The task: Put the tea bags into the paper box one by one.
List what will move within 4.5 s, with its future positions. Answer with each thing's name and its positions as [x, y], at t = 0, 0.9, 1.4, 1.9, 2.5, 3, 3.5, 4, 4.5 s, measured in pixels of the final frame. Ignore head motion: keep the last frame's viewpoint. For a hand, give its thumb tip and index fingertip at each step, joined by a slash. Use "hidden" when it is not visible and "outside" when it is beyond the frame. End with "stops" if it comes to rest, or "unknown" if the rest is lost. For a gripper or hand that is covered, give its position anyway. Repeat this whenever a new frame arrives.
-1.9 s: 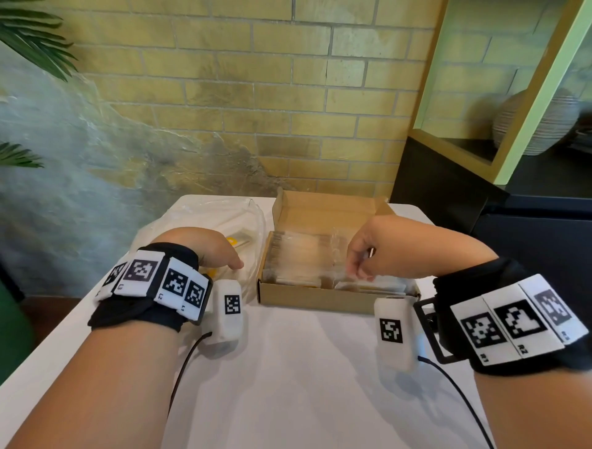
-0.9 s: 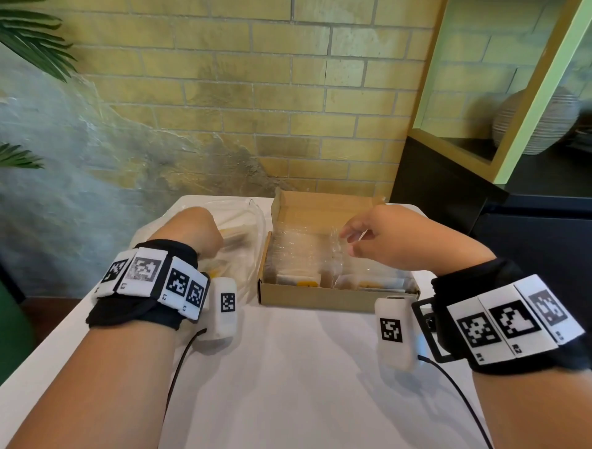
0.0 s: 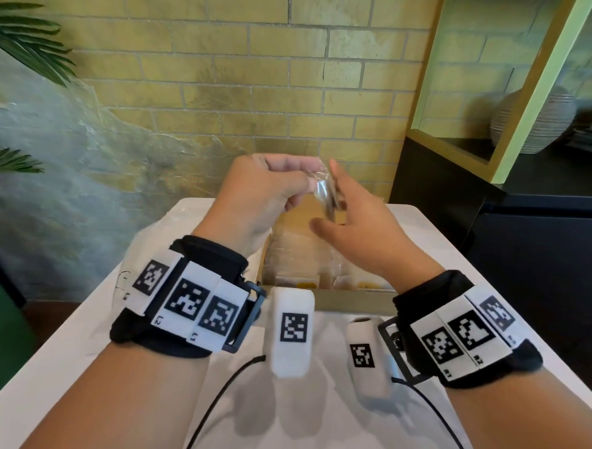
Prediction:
wrapped tea bag with yellow tag: [322, 190] [325, 198] [300, 182] [308, 210] [284, 199] [302, 189] [310, 204] [306, 194] [300, 190]
wrapped tea bag with yellow tag: hidden [362, 175] [366, 166] [374, 198] [359, 188] [352, 192] [354, 191] [345, 226] [333, 202]
left hand: [311, 187]/[324, 171] [322, 194]/[308, 173] [292, 187]/[288, 182] [301, 194]/[309, 192] [279, 178]/[277, 193] [317, 172]/[324, 203] [312, 197]/[310, 167] [313, 189]/[293, 140] [301, 179]/[304, 176]
right hand: [305, 219]/[320, 167] [347, 165]/[334, 178] [379, 176]/[360, 162] [385, 174]/[368, 168] [382, 160]/[379, 166] [365, 163]/[359, 170] [364, 167]/[357, 175] [329, 198]/[328, 205] [336, 186]/[331, 183]

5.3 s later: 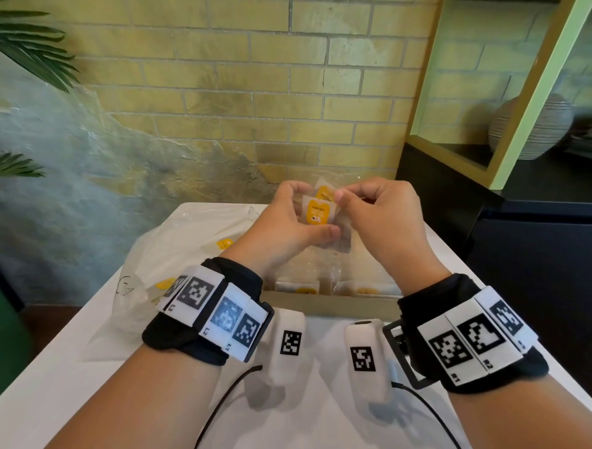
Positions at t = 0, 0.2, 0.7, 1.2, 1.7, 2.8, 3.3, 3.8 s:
wrapped tea bag with yellow tag: [317, 215] [313, 221] [310, 226] [300, 227] [300, 277] hidden hidden hidden
wrapped tea bag with yellow tag: [329, 193] [319, 198] [320, 209] [327, 219] [357, 194] [324, 280] hidden hidden
left hand: [342, 228]/[317, 188] [345, 240]/[316, 197] [342, 253]/[321, 197] [319, 237]/[316, 220] [288, 267]/[304, 264] [210, 274]/[195, 264] unknown
right hand: [336, 186]/[329, 191] [321, 193]/[318, 204] [318, 203]/[316, 212] [335, 186]/[330, 196] [366, 185]/[367, 169] [331, 269]/[315, 278] [329, 251]/[306, 249] [326, 255]/[311, 245]

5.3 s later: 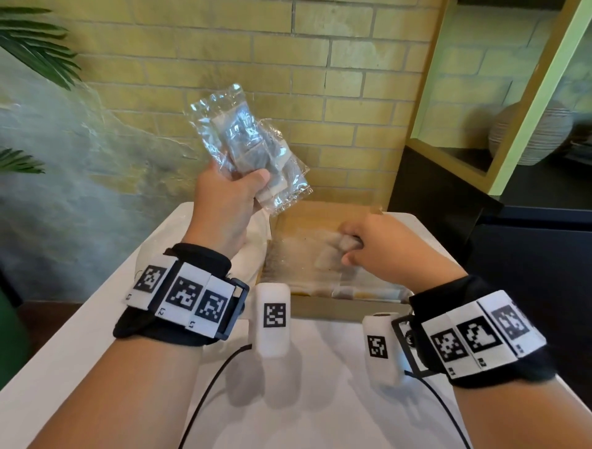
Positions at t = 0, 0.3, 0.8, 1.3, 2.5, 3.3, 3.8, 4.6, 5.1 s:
wrapped tea bag with yellow tag: [338, 250] [338, 253] [332, 246] [350, 262] hidden hidden hidden hidden hidden
wrapped tea bag with yellow tag: [285, 171] [283, 169] [288, 172] [287, 172] [295, 176] [328, 234] [335, 245] hidden hidden
wrapped tea bag with yellow tag: [236, 137] [234, 134] [242, 139] [241, 140] [256, 147] [261, 170] [263, 170] [266, 170] [269, 174]
left hand: [267, 173]/[265, 152] [267, 172]/[263, 152] [272, 175]/[270, 155] [272, 175]/[268, 156] [281, 183]/[281, 164] [277, 193]/[277, 175] [279, 193]/[278, 176] [284, 194]/[283, 174] [283, 202]/[289, 178]
right hand: [343, 254]/[342, 253] [344, 261]/[338, 254] [350, 237]/[331, 223] [369, 208]/[339, 197] [287, 262]/[302, 220] [343, 234]/[335, 225] [344, 224]/[335, 228] [366, 236]/[361, 242] [311, 222]/[326, 196]

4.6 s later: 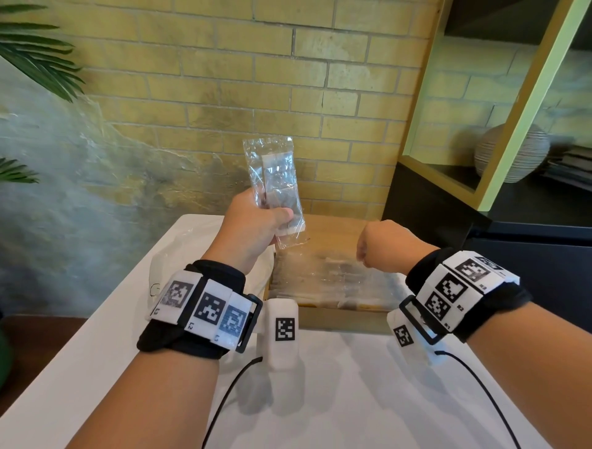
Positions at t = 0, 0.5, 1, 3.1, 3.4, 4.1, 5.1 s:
wrapped tea bag with yellow tag: [278, 188] [280, 191] [297, 199] [342, 241] [355, 247] hidden hidden
wrapped tea bag with yellow tag: hidden hidden hidden hidden hidden [308, 200] [324, 274]
left hand: [293, 210]/[294, 192] [292, 217]/[299, 195] [299, 200]/[305, 203] unknown
right hand: [367, 249]/[362, 255] [319, 236]/[330, 212] [311, 220]/[310, 217] [359, 229]/[340, 226] [356, 233]/[340, 226] [334, 231]/[327, 205] [347, 269]/[337, 274]

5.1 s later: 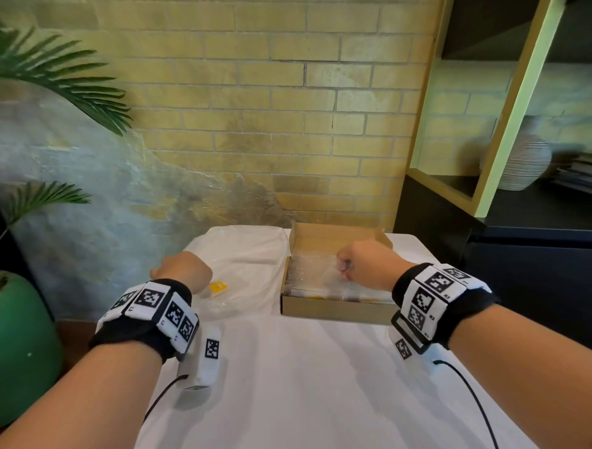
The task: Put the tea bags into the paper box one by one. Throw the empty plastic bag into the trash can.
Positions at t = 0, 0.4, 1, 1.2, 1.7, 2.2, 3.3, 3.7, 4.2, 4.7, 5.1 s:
clear plastic bag: [236, 268] [236, 268] [236, 268] [236, 268] [236, 268] [236, 268] [241, 257] [252, 204] [274, 206] [302, 198] [317, 187]
wrapped tea bag with yellow tag: [220, 288] [226, 289] [233, 290] [252, 250] [347, 256] [344, 275] hidden hidden hidden hidden hidden
left hand: [191, 271]/[190, 273] [225, 272]/[219, 278] [227, 294]/[216, 293] [236, 255]/[234, 256] [335, 249]/[340, 250] [338, 271]/[338, 276] [202, 241]/[200, 251] [216, 198]/[204, 168] [236, 191]/[224, 163] [253, 184]/[245, 159] [264, 175]/[255, 139]
right hand: [350, 268]/[343, 273] [354, 261]/[332, 263] [320, 285]/[331, 255] [323, 274]/[337, 248] [388, 258]/[373, 245] [346, 241]/[345, 235] [345, 268]/[345, 268] [365, 260]/[366, 262] [362, 254]/[357, 259] [335, 315]/[337, 258] [342, 307]/[346, 250]

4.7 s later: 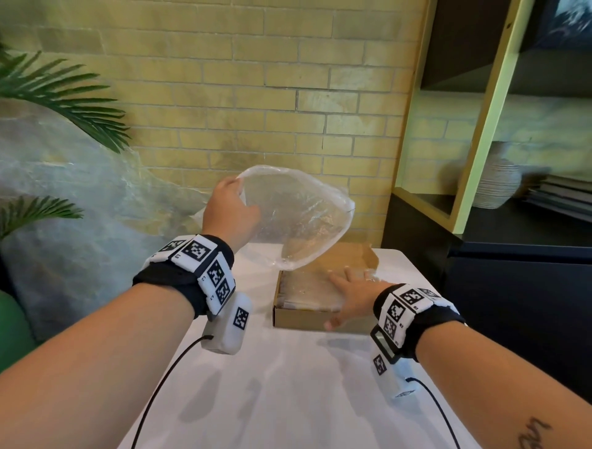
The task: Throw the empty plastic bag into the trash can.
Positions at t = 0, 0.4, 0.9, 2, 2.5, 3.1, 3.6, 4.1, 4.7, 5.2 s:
clear plastic bag: [296, 216] [309, 207] [339, 195] [373, 165] [372, 167] [366, 169] [377, 193] [393, 188] [415, 220] [538, 314]
left hand: [250, 202]/[243, 179] [261, 194]/[254, 161] [290, 194]/[289, 135] [324, 170]/[329, 163] [272, 177]/[278, 163] [284, 150]/[289, 172] [295, 182]/[297, 158] [321, 183]/[327, 173] [335, 196]/[340, 182] [446, 275]/[451, 265]
right hand: [326, 325]/[328, 272] [332, 318]/[336, 264] [383, 201]/[379, 192] [427, 173]/[429, 166] [459, 187]/[452, 184] [453, 174]/[448, 177] [463, 199]/[458, 190] [486, 190]/[476, 179] [528, 239]/[525, 224] outside

